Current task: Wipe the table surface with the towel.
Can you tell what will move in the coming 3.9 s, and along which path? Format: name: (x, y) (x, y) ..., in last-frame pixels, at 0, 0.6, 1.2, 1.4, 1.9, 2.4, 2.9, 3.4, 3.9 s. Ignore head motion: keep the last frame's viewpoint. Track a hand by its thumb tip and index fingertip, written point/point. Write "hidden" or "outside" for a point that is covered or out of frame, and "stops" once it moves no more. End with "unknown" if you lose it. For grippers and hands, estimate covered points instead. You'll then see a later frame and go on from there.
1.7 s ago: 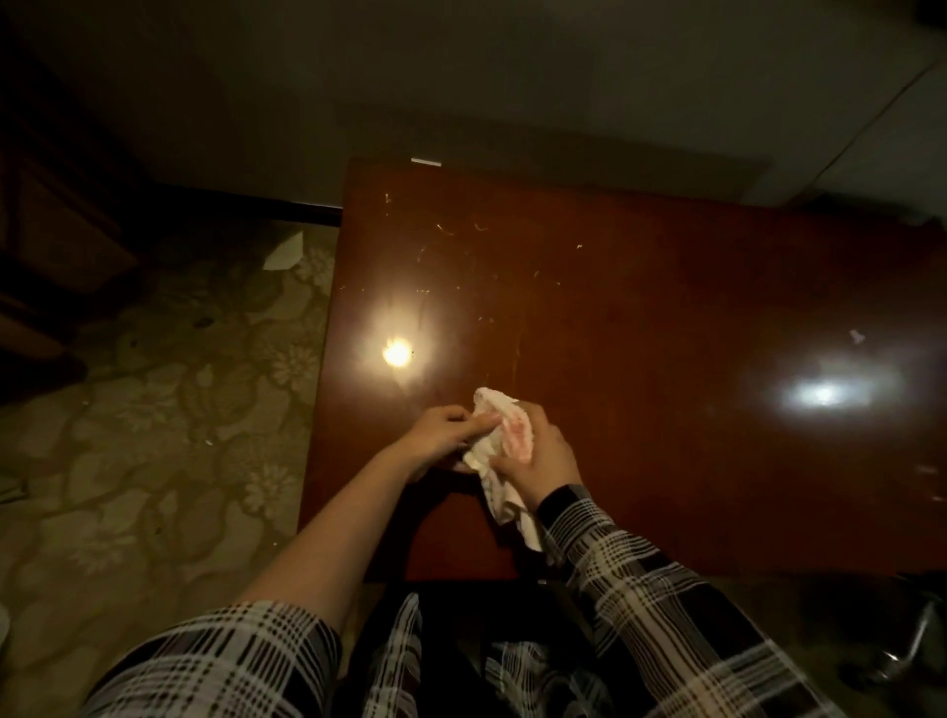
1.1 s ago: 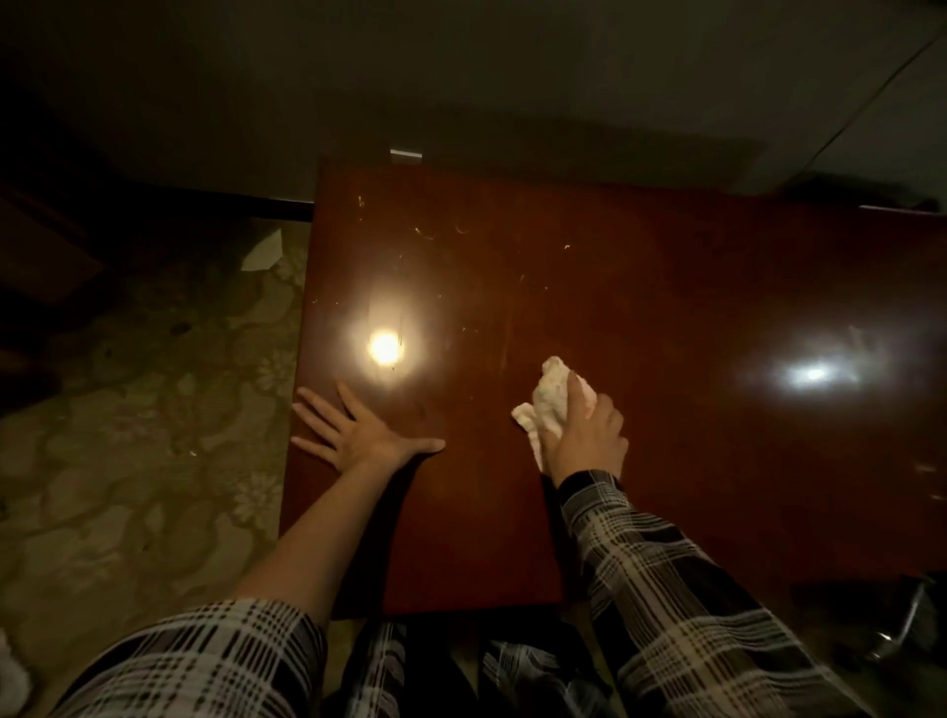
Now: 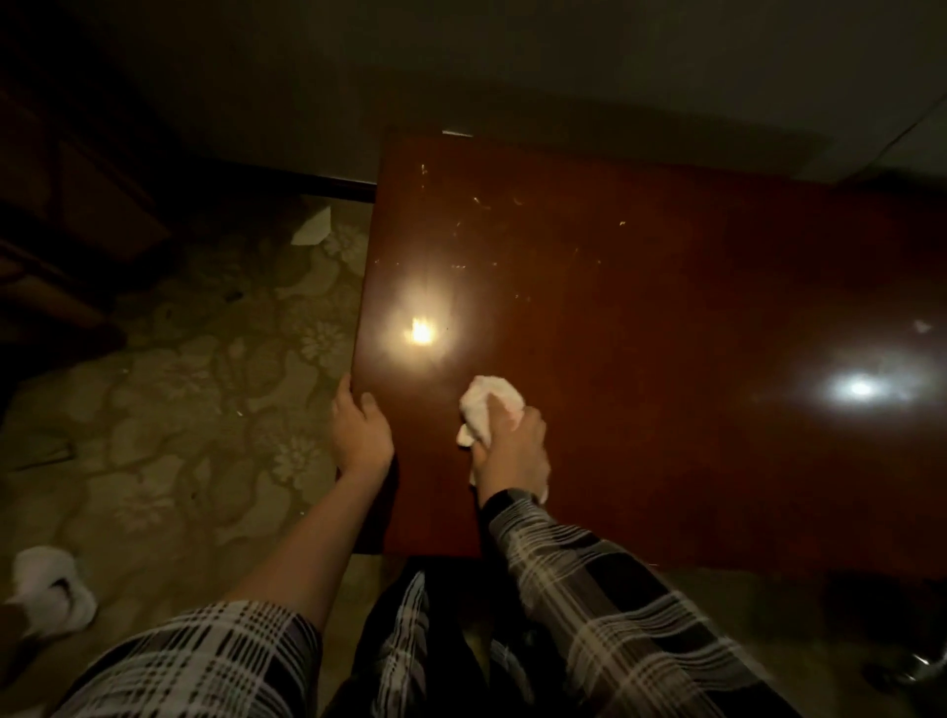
white towel: (488, 417) (534, 390) (384, 462) (375, 465) (470, 394) (492, 264) (462, 283) (429, 264) (398, 234)
left hand: (361, 390)/(341, 374) (321, 374)/(337, 384) (276, 415)/(288, 410) (301, 409)/(317, 402) (351, 365)/(340, 366) (426, 292)/(385, 272) (362, 293)/(352, 295) (360, 293)/(356, 288) (339, 308)/(317, 310)
right hand: (480, 436)/(495, 391) (526, 397)/(550, 364) (368, 490)/(381, 447) (372, 490)/(371, 440) (465, 416)/(465, 371) (500, 269)/(497, 239) (464, 303)/(453, 270) (431, 278)/(417, 244) (397, 251)/(391, 241)

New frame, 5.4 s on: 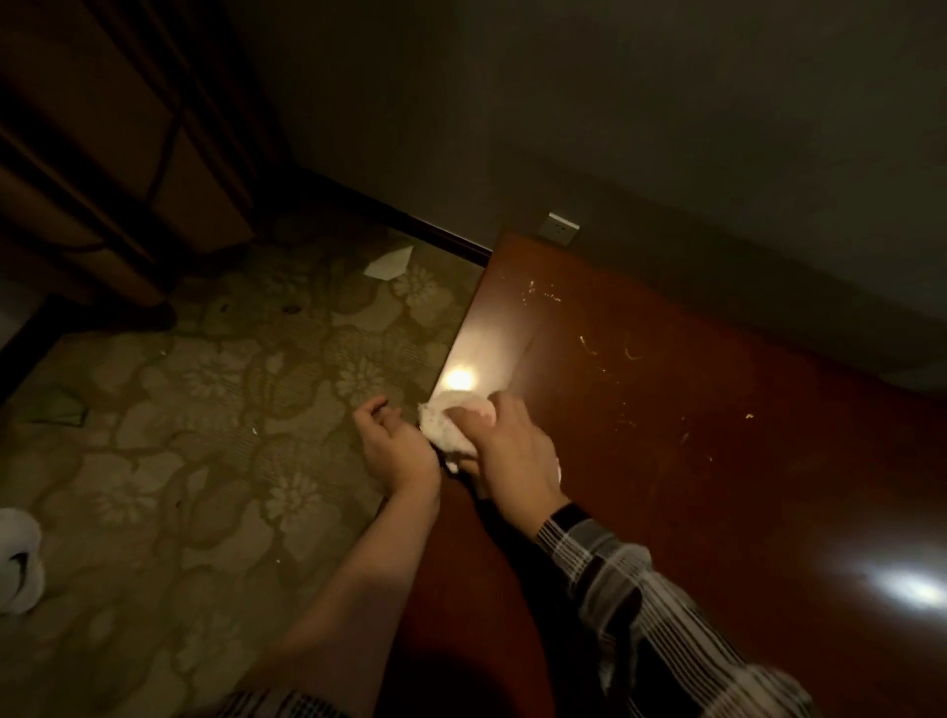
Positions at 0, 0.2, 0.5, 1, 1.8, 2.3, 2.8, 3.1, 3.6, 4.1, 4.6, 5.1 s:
white towel: (456, 422) (495, 324) (514, 356) (546, 223) (494, 281) (540, 210) (549, 413) (574, 481) (673, 383) (680, 399) (691, 437) (747, 390)
left hand: (378, 412)/(380, 398) (415, 391)/(419, 370) (427, 336)/(423, 328) (427, 339)/(417, 333) (429, 337)/(422, 331) (428, 341)/(420, 332) (463, 348)/(463, 325) (516, 390)/(525, 368) (528, 385)/(535, 366) (585, 406)/(586, 387) (634, 413)/(634, 413) (635, 415)/(632, 414)
right hand: (458, 452)/(447, 408) (500, 332)/(495, 303) (509, 368)/(511, 327) (533, 228)/(541, 208) (492, 287)/(495, 254) (536, 222)/(543, 192) (539, 439)/(545, 389) (561, 518)/(573, 465) (669, 399)/(677, 375) (685, 407)/(688, 372) (679, 475)/(694, 430) (739, 404)/(760, 374)

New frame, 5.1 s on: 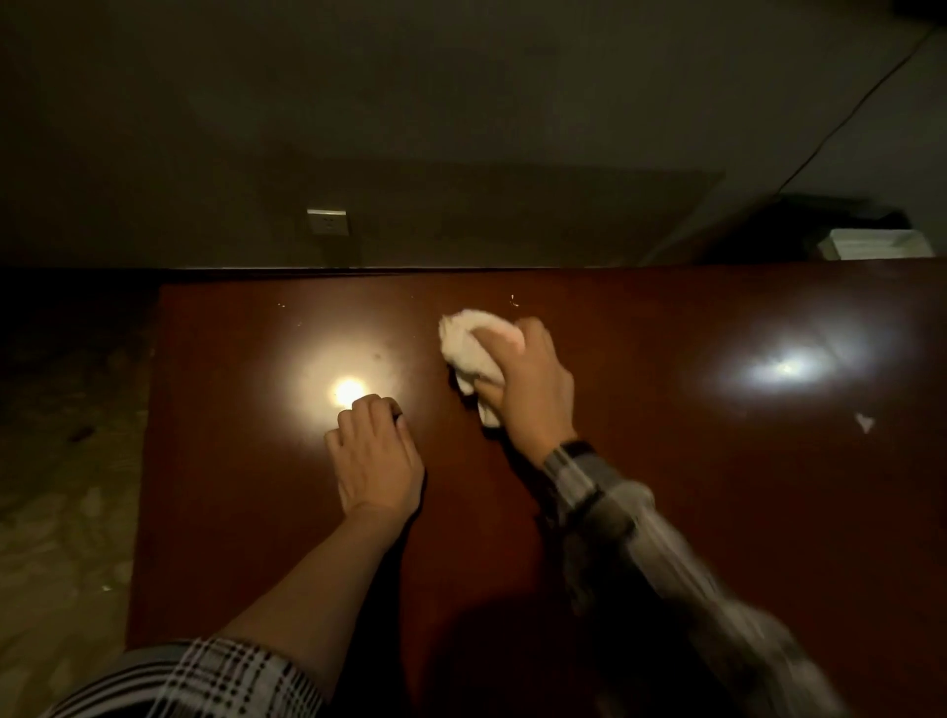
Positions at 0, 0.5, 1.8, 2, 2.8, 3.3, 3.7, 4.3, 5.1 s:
white towel: (476, 351) (502, 314) (557, 357) (466, 408) (573, 428) (626, 337) (509, 446) (415, 546) outside
left hand: (394, 422)/(392, 423) (395, 424)/(396, 425) (397, 417)/(394, 417) (394, 416)/(395, 421) (418, 416)/(412, 393) (493, 411)/(378, 346) (451, 380)/(387, 349) (291, 507)/(301, 469) (118, 717)/(185, 706)
right hand: (475, 368)/(481, 329) (502, 333)/(505, 297) (551, 371)/(570, 336) (463, 414)/(485, 385) (575, 407)/(578, 380) (622, 336)/(635, 308) (507, 442)/(497, 426) (401, 573)/(416, 515) outside

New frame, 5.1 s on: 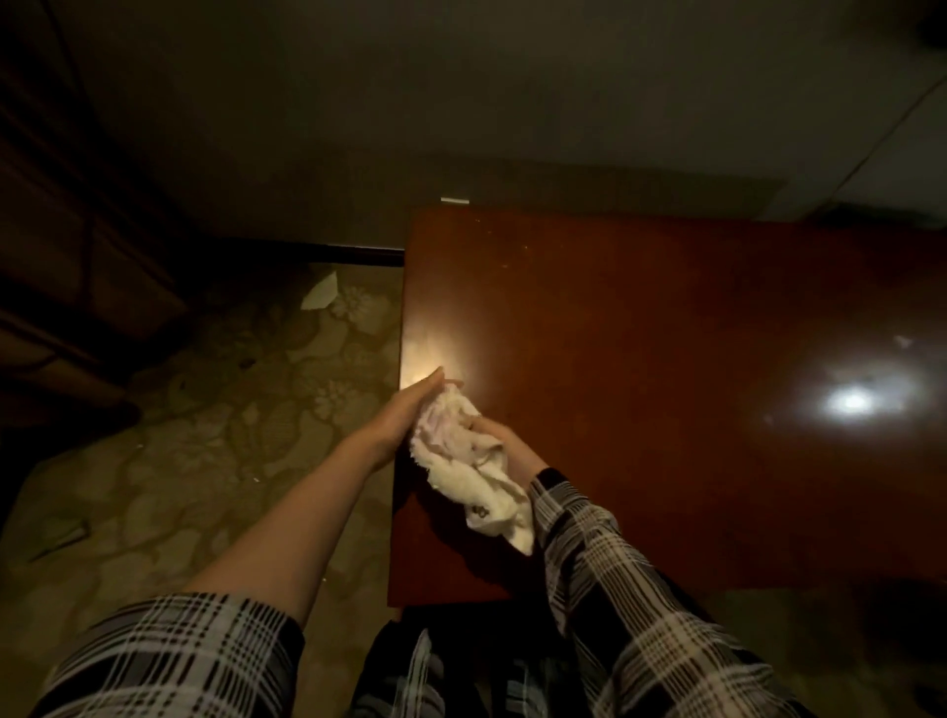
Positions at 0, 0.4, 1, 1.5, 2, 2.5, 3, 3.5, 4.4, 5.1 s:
white towel: (466, 466) (508, 448) (534, 386) (560, 380) (632, 370) (605, 328) (590, 223) (562, 214) (569, 316) (505, 225)
left hand: (444, 373)/(466, 386) (471, 391)/(475, 380) (537, 406)/(532, 344) (576, 330)/(577, 329) (536, 325)/(504, 325) (518, 333)/(433, 269) (525, 294)/(431, 254) (524, 296)/(428, 254) (448, 284)/(388, 273) (393, 256)/(390, 276)
right hand: (456, 426)/(440, 438) (525, 425)/(509, 426) (580, 329)/(569, 359) (588, 387)/(603, 318) (628, 340)/(631, 349) (565, 340)/(567, 303) (569, 227)/(560, 202) (545, 212)/(534, 187) (549, 330)/(538, 297) (489, 228)/(486, 206)

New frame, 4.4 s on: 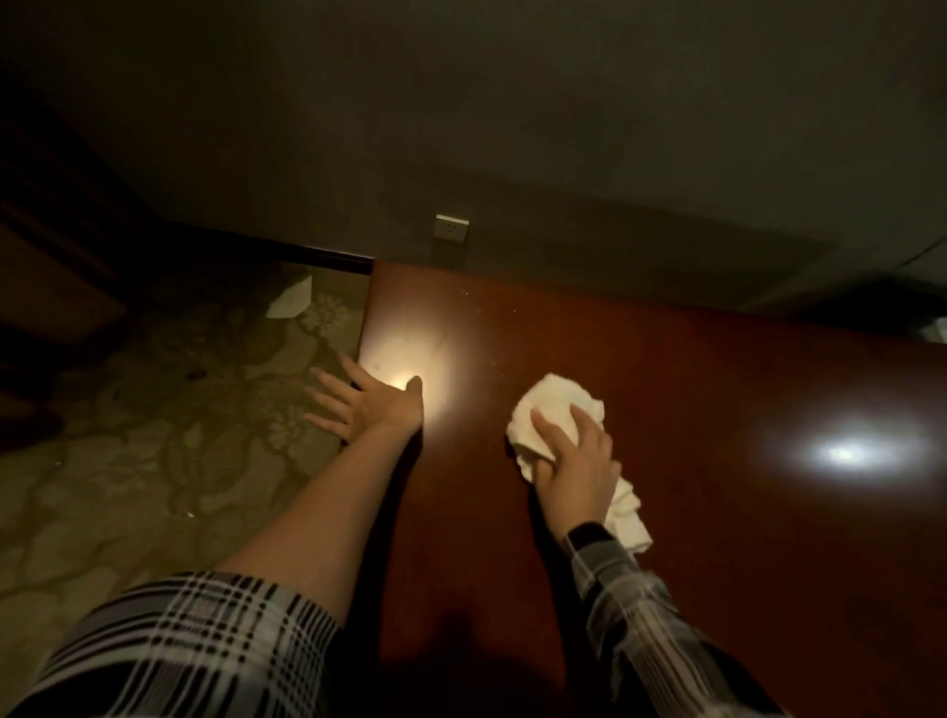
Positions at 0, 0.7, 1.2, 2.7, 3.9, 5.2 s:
white towel: (570, 447) (502, 302) (477, 276) (412, 458) (394, 502) (494, 548)
left hand: (416, 379)/(337, 356) (348, 330)/(346, 347) (373, 326)/(344, 341) (296, 380)/(337, 382) (212, 598)/(290, 566) (324, 675)/(277, 654)
right hand: (542, 461)/(532, 414) (479, 303)/(479, 272) (456, 278)/(459, 251) (387, 497)/(365, 442) (377, 535)/(351, 491) (493, 528)/(470, 498)

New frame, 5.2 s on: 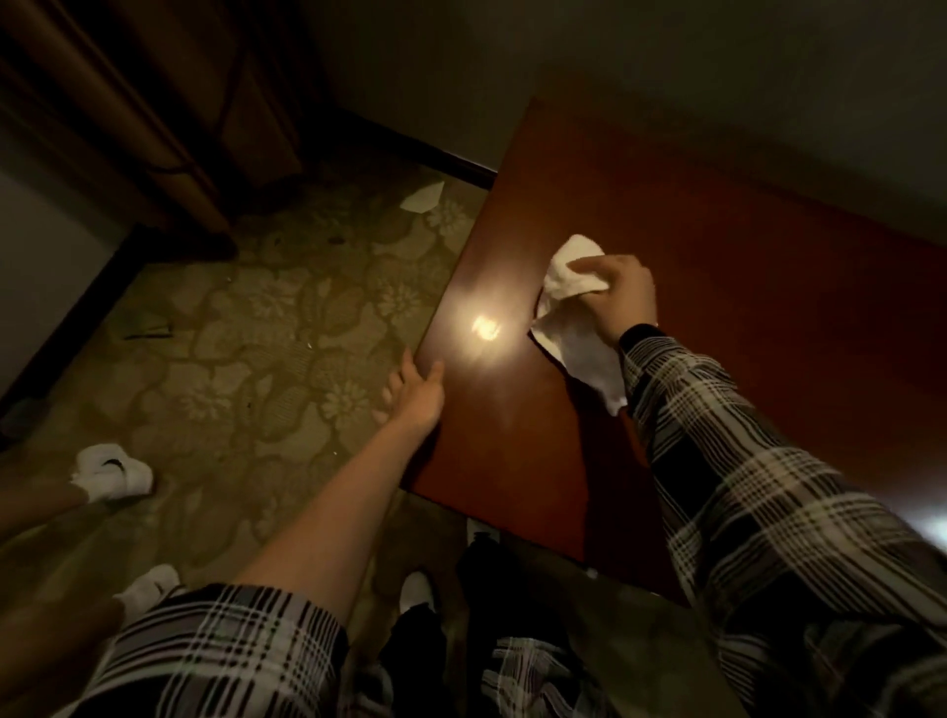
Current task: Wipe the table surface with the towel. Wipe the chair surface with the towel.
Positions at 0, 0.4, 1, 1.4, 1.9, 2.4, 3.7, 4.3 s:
white towel: (579, 311) (556, 352) (541, 571) outside outside outside outside outside
left hand: (433, 358)/(400, 348) (440, 364)/(403, 345) (515, 505)/(510, 466) (847, 663)/(845, 652) outside outside outside outside
right hand: (583, 291)/(571, 266) (531, 370)/(530, 331) (501, 583)/(504, 533) outside/(851, 690) outside outside outside outside

